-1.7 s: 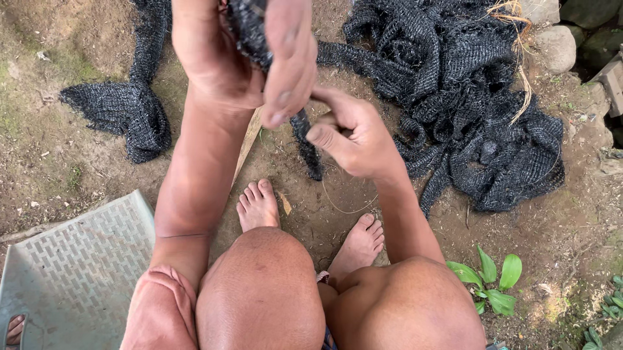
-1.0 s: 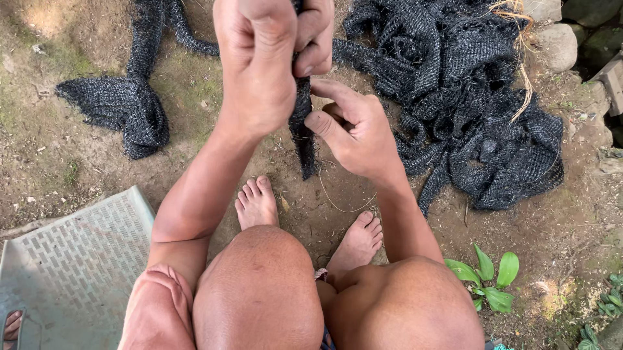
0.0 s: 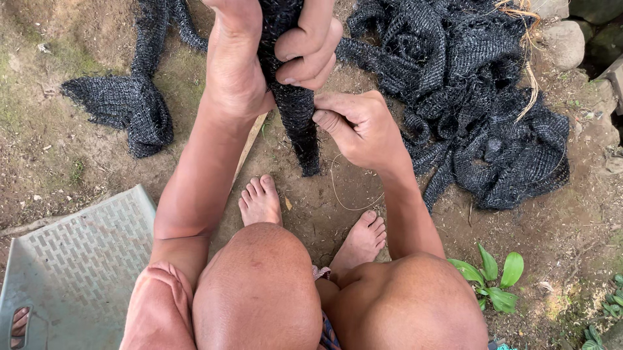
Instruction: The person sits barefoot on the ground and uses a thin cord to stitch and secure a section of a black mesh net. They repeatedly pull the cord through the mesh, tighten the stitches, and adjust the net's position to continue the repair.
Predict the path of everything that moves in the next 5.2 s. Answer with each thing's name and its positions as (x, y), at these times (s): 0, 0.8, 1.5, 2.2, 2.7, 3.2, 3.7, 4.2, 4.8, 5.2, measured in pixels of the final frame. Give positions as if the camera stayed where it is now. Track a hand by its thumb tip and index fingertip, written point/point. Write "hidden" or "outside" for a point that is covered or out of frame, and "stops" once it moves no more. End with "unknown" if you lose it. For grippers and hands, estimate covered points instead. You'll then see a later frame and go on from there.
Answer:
stick wrapped in black mesh: (284, 73) (275, 74) (263, 86) (263, 95) (266, 96) (273, 78) (270, 83) (265, 78) (275, 82) (275, 83)
thin tan cord: (332, 170) (327, 176) (308, 121) (322, 112) (320, 109) (318, 111) (303, 122) (297, 121) (299, 120) (362, 117)
left hand: (208, 1)/(279, 63) outside/(261, 11) outside/(246, 58) (163, 6)/(261, 63) (166, 24)/(266, 69) outside/(270, 23) (266, 1)/(264, 46) outside/(269, 21) outside/(291, 28) (263, 2)/(283, 59)
right hand: (314, 114)/(314, 103) (298, 123)/(296, 114) (314, 118)/(312, 120) (334, 107)/(330, 104) (330, 98)/(324, 98) (328, 102)/(324, 102) (310, 113)/(305, 113) (303, 117)/(300, 115) (303, 118)/(302, 117) (291, 134)/(289, 118)

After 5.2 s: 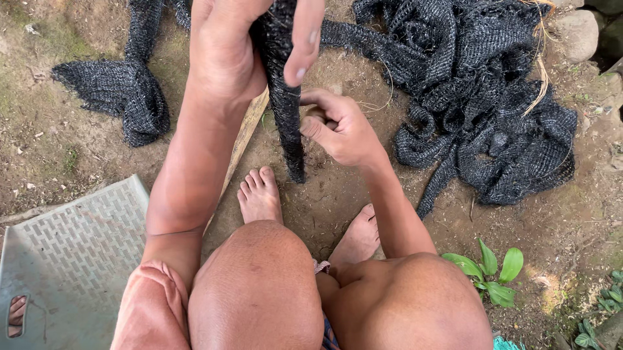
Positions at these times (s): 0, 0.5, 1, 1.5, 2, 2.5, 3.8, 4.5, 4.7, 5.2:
stick wrapped in black mesh: (279, 66) (301, 76) (302, 67) (310, 67) (312, 70) (312, 62) (291, 70) (283, 72) (281, 77) (290, 63)
thin tan cord: (370, 107) (369, 108) (315, 102) (323, 104) (332, 106) (334, 101) (313, 103) (309, 107) (309, 116) (306, 121)
left hand: outside/(289, 39) outside/(330, 0) outside/(316, 16) outside/(327, 10) outside/(331, 22) outside/(342, 24) outside/(290, 30) outside/(265, 44) outside/(264, 52) (285, 18)/(327, 32)
right hand: (295, 123)/(292, 106) (291, 109)/(295, 93) (313, 103)/(313, 83) (327, 105)/(329, 88) (338, 101)/(335, 99) (325, 102)/(323, 95) (310, 110)/(310, 104) (307, 113)/(309, 108) (307, 125)/(313, 121) (299, 138)/(288, 121)

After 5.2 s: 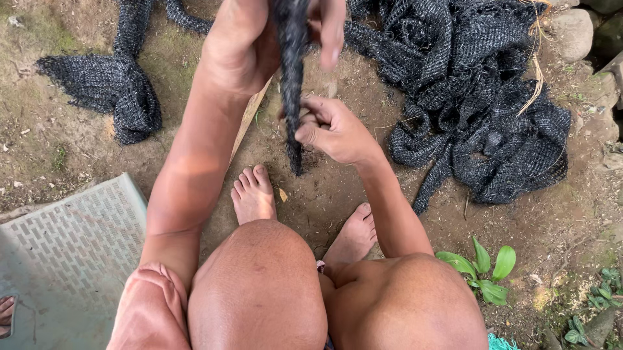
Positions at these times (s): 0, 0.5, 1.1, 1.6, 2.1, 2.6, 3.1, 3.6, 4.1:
stick wrapped in black mesh: (291, 60) (313, 65) (308, 65) (301, 54) (335, 17) outside (283, 21) (282, 32) (287, 48)
thin tan cord: (304, 119) (313, 99) (355, 175) (349, 161) (383, 134) (372, 130) (384, 148) (378, 148) (377, 163)
left hand: (287, 13)/(329, 28) outside/(336, 4) outside/(333, 13) outside/(312, 4) outside outside outside outside/(287, 4) outside
right hand: (297, 136)/(285, 119) (301, 106)/(300, 94) (310, 107)/(309, 89) (307, 123)/(298, 111) (309, 116)/(325, 105) (296, 110)/(310, 103) (312, 122)/(314, 105) (309, 125)/(307, 109) (312, 126)/(309, 110)

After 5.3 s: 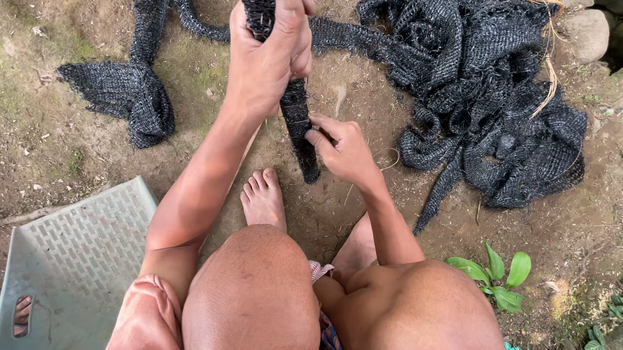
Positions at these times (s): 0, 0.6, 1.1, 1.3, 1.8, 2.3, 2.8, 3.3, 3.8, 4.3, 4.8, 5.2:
thin tan cord: (386, 161) (382, 170) (381, 161) (380, 167) (383, 166) (388, 168) (382, 170) stops
left hand: outside/(307, 25) outside/(304, 29) (290, 1)/(290, 42) (290, 1)/(292, 39) (293, 0)/(292, 42) (294, 2)/(291, 42) (283, 3)/(290, 18) (283, 4)/(289, 22) (283, 2)/(285, 12) (286, 3)/(290, 26) (260, 8)/(297, 38) (217, 21)/(285, 59)
right hand: (308, 134)/(310, 115) (316, 137)/(318, 124) (313, 133)/(311, 129) (315, 137)/(315, 129) (312, 130)/(309, 129) (318, 135)/(321, 117) (314, 127)/(310, 115) (314, 131)/(315, 118) (313, 131)/(309, 128) (317, 129)/(323, 124) (309, 132)/(309, 122) (302, 155)/(300, 132)

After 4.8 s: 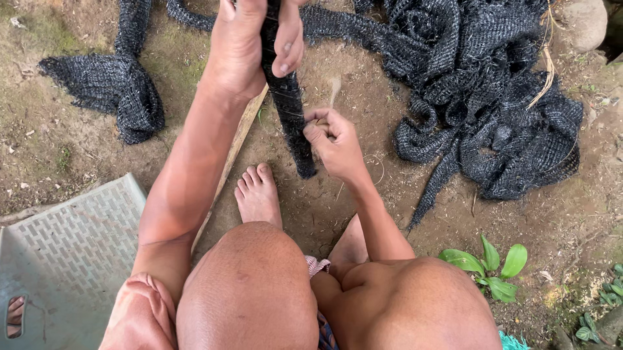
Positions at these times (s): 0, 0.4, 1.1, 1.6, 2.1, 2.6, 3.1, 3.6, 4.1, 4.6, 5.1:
stick wrapped in black mesh: (277, 68) (271, 68) (290, 77) (283, 76) (276, 72) (274, 78) (277, 76) (414, 12) (413, 4) (402, 30) outside
thin tan cord: (374, 169) (377, 166) (381, 175) (377, 178) (339, 187) (318, 187) (345, 183) (348, 168) (375, 106) (379, 101) (386, 113)
left hand: outside/(289, 25) (203, 8)/(277, 48) (269, 8)/(290, 46) (256, 2)/(290, 47) outside/(292, 53) outside/(270, 54) outside/(277, 23) (344, 56)/outside (366, 64)/(364, 87) (371, 85)/(367, 110) (348, 63)/(331, 99)
right hand: (304, 125)/(303, 114) (297, 149)/(294, 125) (304, 144)/(305, 124) (303, 139)/(302, 128) (299, 140)/(294, 125) (313, 144)/(300, 130) (303, 165)/(286, 143) (348, 91)/(357, 75) (401, 86)/(395, 81) (388, 98)/(383, 95) (416, 142)/(405, 147)

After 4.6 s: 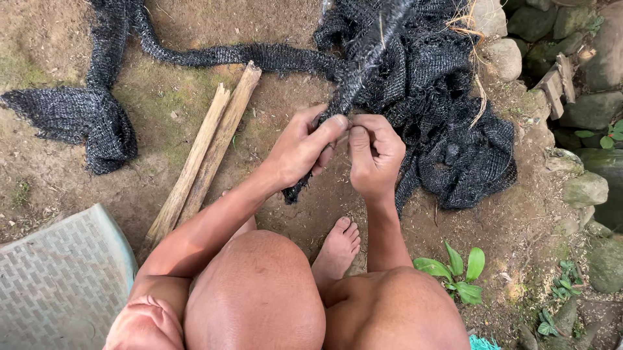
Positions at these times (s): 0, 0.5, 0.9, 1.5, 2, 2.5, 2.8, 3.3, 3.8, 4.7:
stick wrapped in black mesh: (362, 70) (340, 39) (298, 3) (347, 33) (435, 12) (442, 36) (431, 58) (422, 89) (408, 98) (394, 121)
thin tan cord: (348, 126) (353, 138) (386, 171) (320, 175) (320, 175) (319, 91) (332, 101) (323, 116) (301, 83) (286, 141)
left hand: (341, 113)/(338, 135) (322, 96)/(307, 125) (303, 50)/(283, 82) (335, 68)/(303, 65) (319, 76)/(280, 9) (312, 44)/(327, 71) (321, 43)/(296, 86) (331, 54)/(323, 85) (325, 73)/(312, 89) (302, 83)/(293, 105)
right hand: (355, 124)/(350, 122) (380, 161)/(372, 166) (406, 193)/(409, 180) (353, 86)/outside (347, 50)/(314, 36) (363, 28)/(334, 5) (357, 48)/(337, 20) (351, 63)/(349, 33) (355, 80)/(343, 65) (331, 121)/(340, 88)

